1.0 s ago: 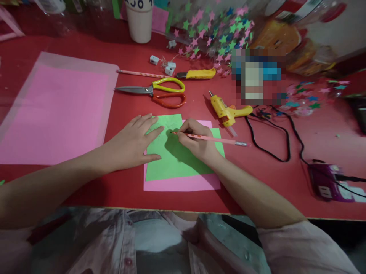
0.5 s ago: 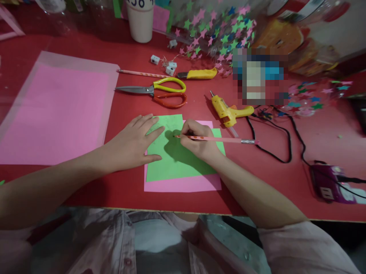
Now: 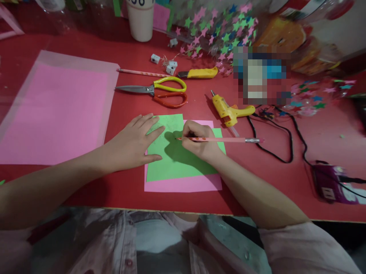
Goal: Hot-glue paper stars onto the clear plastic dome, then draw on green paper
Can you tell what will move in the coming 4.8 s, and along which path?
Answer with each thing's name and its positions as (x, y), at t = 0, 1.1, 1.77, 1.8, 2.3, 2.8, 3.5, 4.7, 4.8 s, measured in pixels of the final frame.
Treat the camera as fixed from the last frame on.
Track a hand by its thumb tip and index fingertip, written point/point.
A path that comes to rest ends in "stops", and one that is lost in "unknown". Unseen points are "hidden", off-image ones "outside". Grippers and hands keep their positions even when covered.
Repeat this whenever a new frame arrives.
pink pencil with eraser: (220, 139) (210, 143) (211, 145) (212, 145) (217, 144) (218, 144) (213, 149) (217, 137) (216, 138)
green paper sheet: (182, 153) (182, 153) (182, 153) (182, 153) (182, 153) (182, 153) (182, 153) (175, 154) (175, 154)
right hand: (186, 139)/(189, 140) (179, 139)/(182, 140) (179, 138)/(183, 140) (179, 138)/(184, 140) (183, 136)/(188, 139) (185, 136)/(189, 138) (180, 143)/(183, 145) (181, 136)/(184, 136) (181, 137)/(184, 138)

